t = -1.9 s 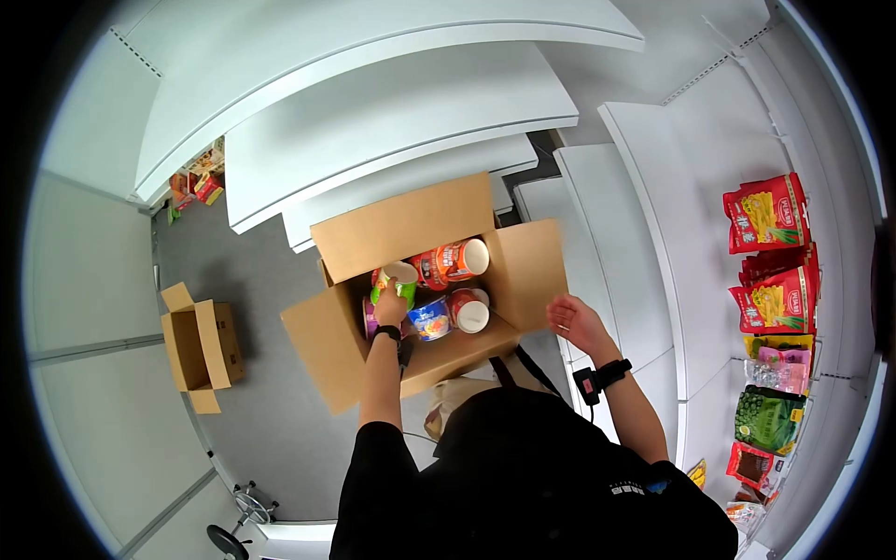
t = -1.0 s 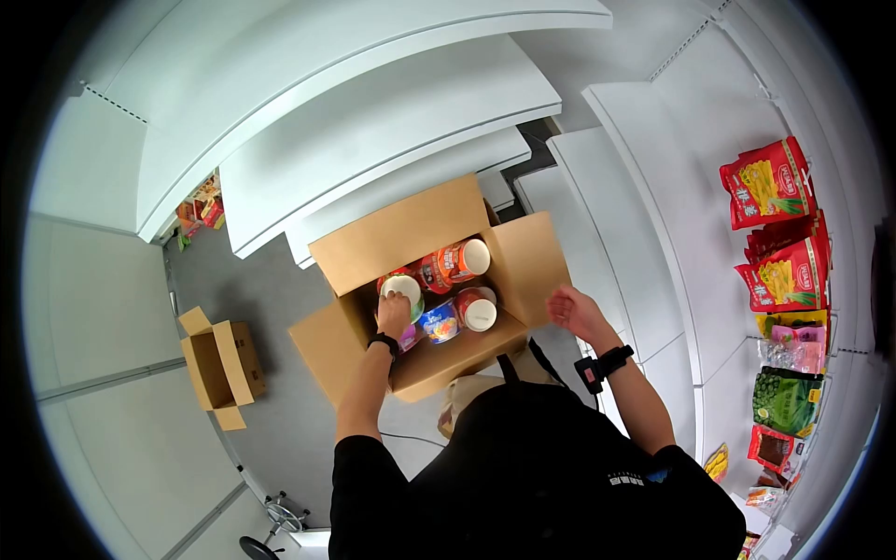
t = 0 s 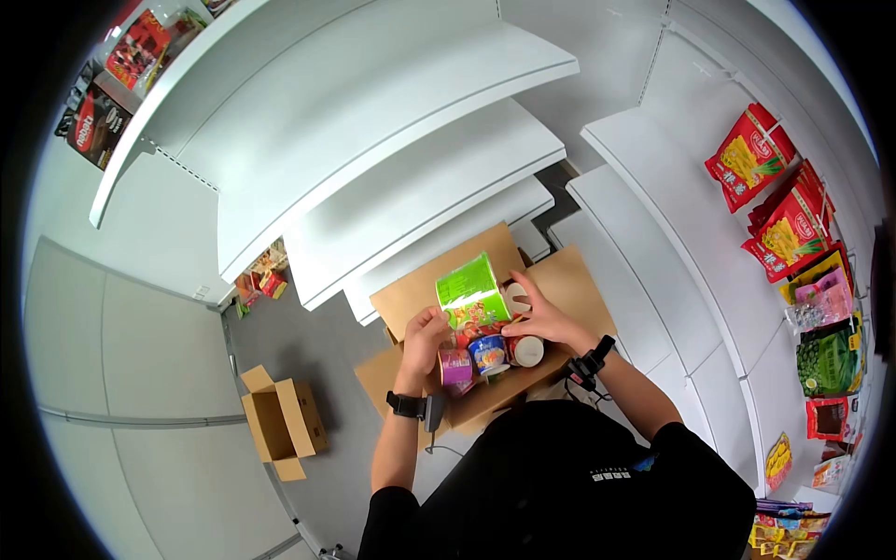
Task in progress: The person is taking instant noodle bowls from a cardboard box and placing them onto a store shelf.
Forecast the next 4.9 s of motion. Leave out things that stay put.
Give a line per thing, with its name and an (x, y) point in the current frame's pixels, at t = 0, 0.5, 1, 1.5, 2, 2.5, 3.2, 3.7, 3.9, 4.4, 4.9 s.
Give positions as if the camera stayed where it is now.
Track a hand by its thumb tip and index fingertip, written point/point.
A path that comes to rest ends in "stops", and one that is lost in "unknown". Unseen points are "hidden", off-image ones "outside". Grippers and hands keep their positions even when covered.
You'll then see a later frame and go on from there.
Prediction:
light green noodle bowl: (472, 295) (468, 274) (493, 258) (535, 244) (574, 234) (697, 154) hidden hidden hidden hidden hidden
left hand: (443, 315)/(447, 316) (427, 293)/(441, 291) (443, 278)/(469, 262) (479, 265)/(508, 249) (505, 256)/(529, 268) (496, 254)/(510, 274) (461, 247)/(481, 272) (450, 254)/(472, 275) (446, 256)/(469, 277) (456, 247)/(477, 266) (469, 236)/(488, 255)
right hand: (505, 333)/(513, 275) (505, 319)/(503, 261) (539, 282)/(529, 257) (572, 258)/(567, 229) (613, 243)/(609, 215) (750, 166)/(744, 134) unknown

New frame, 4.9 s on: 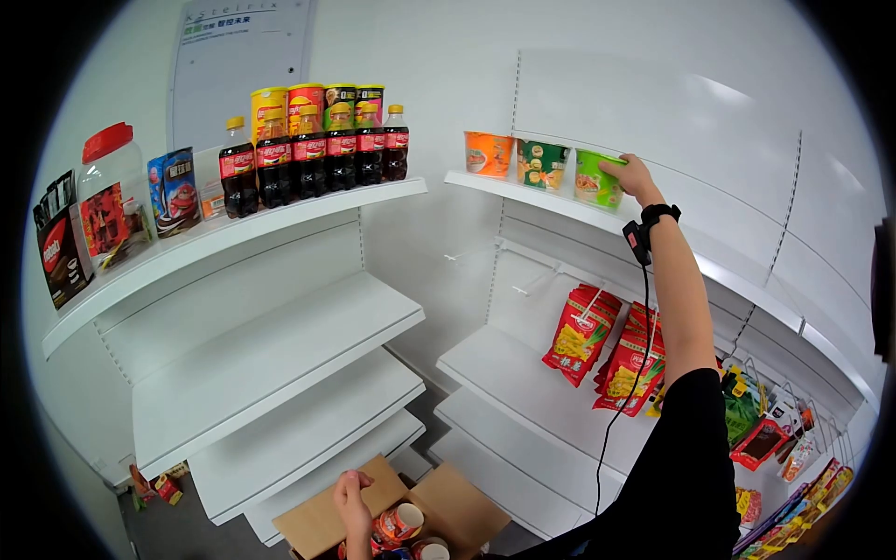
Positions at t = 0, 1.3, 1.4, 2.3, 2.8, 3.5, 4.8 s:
purple noodle bowl: outside outside outside outside outside outside (377, 555)
left hand: (349, 473)/(366, 485) (367, 476)/(382, 488) (366, 481)/(382, 492) outside outside outside outside
right hand: (600, 164)/(620, 160) (618, 161)/(634, 154) (627, 164)/(635, 161) (485, 444)/(480, 446) (455, 509)/(452, 515) (482, 501)/(480, 506) (417, 547)/(411, 532)

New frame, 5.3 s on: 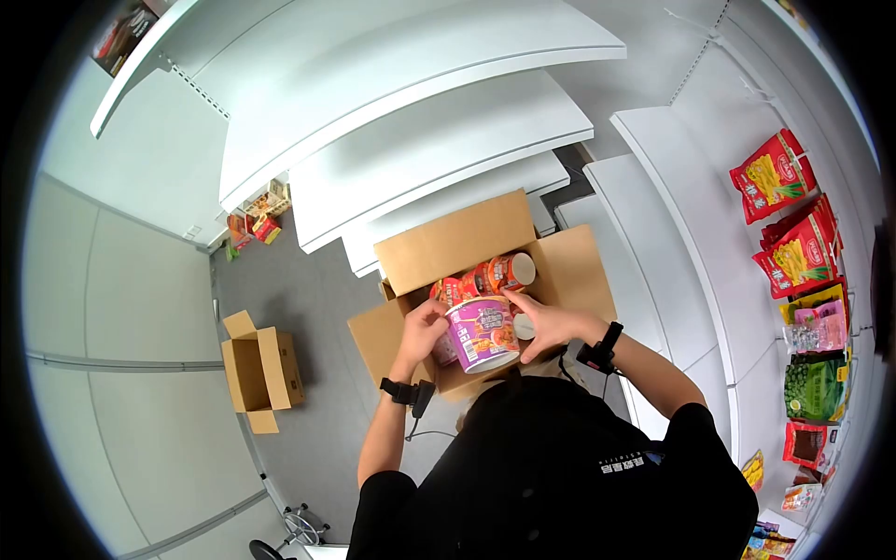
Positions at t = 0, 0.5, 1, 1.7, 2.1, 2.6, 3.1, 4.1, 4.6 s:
purple noodle bowl: (482, 333) (485, 310) (492, 295) (502, 284) (524, 286) (662, 255) hidden hidden hidden
left hand: (446, 319)/(446, 316) (445, 300)/(449, 293) (451, 273)/(494, 284) (462, 285)/(488, 274) (474, 277)/(501, 269) (488, 262)/(495, 236) (518, 264)/(524, 241) (490, 255)/(489, 234) (484, 249)/(482, 229)
right hand: (528, 359)/(506, 291) (515, 338)/(515, 272) (517, 332)/(497, 296) (546, 289)/(537, 269) (565, 295)/(554, 275) (716, 278)/(682, 271) unknown

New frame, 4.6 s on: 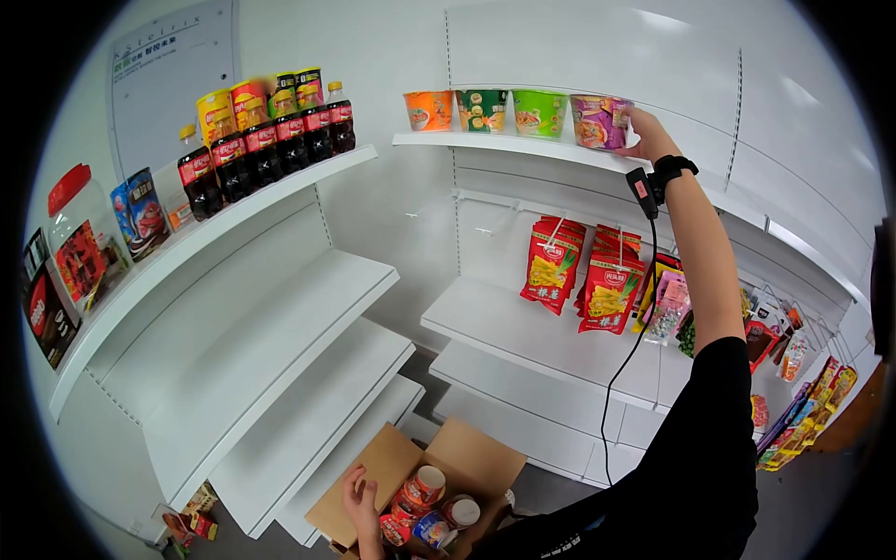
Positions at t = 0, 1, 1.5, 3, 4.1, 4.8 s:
left hand: (373, 484)/(364, 472) (372, 479)/(366, 467) (373, 480)/(366, 469) (382, 529)/(378, 525) (421, 544)/(423, 553) (419, 521)/(426, 547)
right hand: (617, 104)/(625, 110) (591, 121)/(592, 134) (604, 119)/(609, 133) (483, 381)/(476, 384) (488, 485)/(487, 491) (504, 453)/(504, 459)

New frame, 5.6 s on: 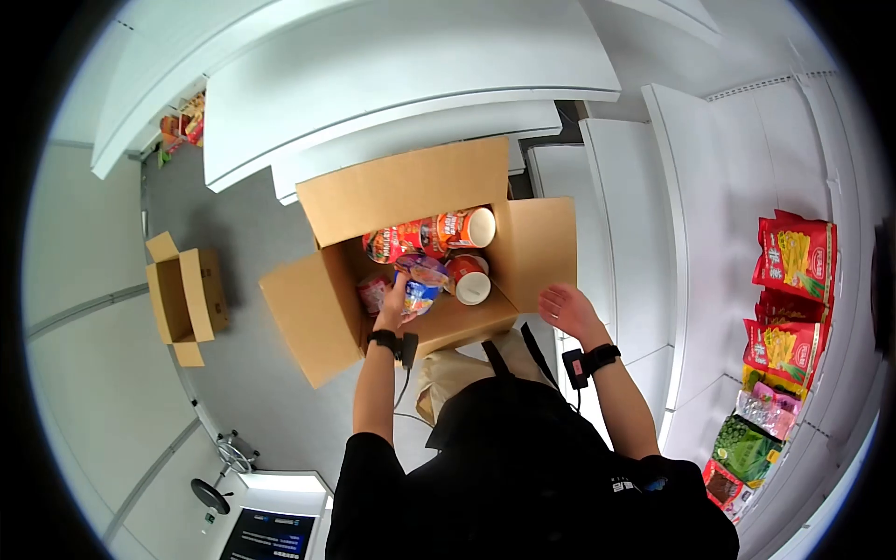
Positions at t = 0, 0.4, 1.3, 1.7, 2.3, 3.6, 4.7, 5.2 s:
blue noodle bowl: (417, 287) (419, 283) (595, 369) (646, 411) (680, 433) (758, 473) hidden hidden
left hand: (405, 273)/(411, 283) (392, 296)/(395, 281) (559, 409)/(560, 347) (633, 436)/(632, 395) (673, 441)/(663, 406) (676, 429)/(687, 407) (673, 424)/(679, 413) (665, 421)/(673, 405)
right hand: (559, 285)/(547, 287) (522, 290)/(503, 286) (637, 413)/(617, 367) (667, 447)/(663, 405) (651, 478)/(700, 455) (751, 500)/(778, 476) unknown

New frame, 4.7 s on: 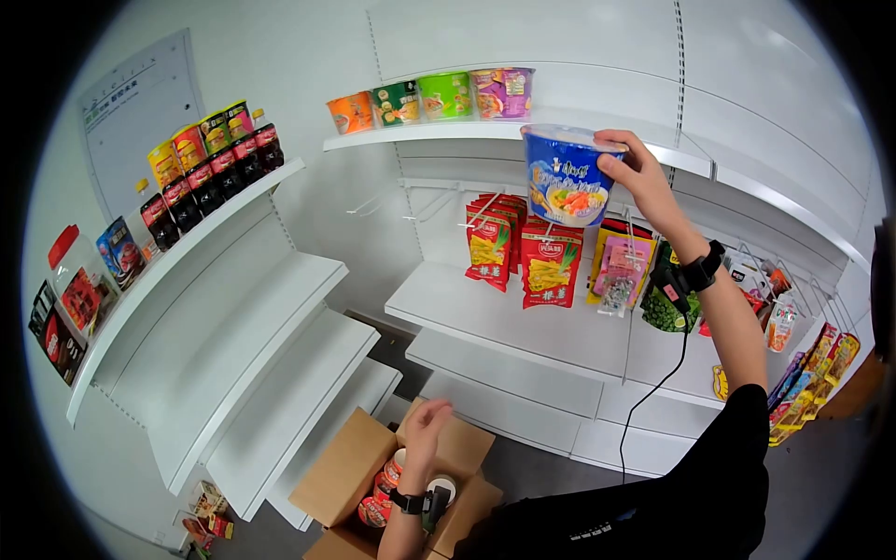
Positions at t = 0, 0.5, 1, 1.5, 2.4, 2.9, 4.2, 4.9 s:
blue noodle bowl: (571, 175) (585, 124) (593, 98) (585, 101) (576, 97) (569, 96) stops
left hand: (445, 410)/(448, 403) (446, 414)/(444, 406) (439, 422)/(436, 412) (431, 430)/(430, 422) (429, 439)/(427, 431) (425, 444)/(421, 437) (416, 462)/(415, 460) (401, 487)/(403, 485)
right hand: (601, 161)/(597, 140) (612, 102)/(608, 91) (607, 76)/(613, 73) (588, 79)/(606, 73) (577, 76)/(605, 69) (571, 73)/(595, 68) (644, 167)/(630, 167) (537, 379)/(531, 386)

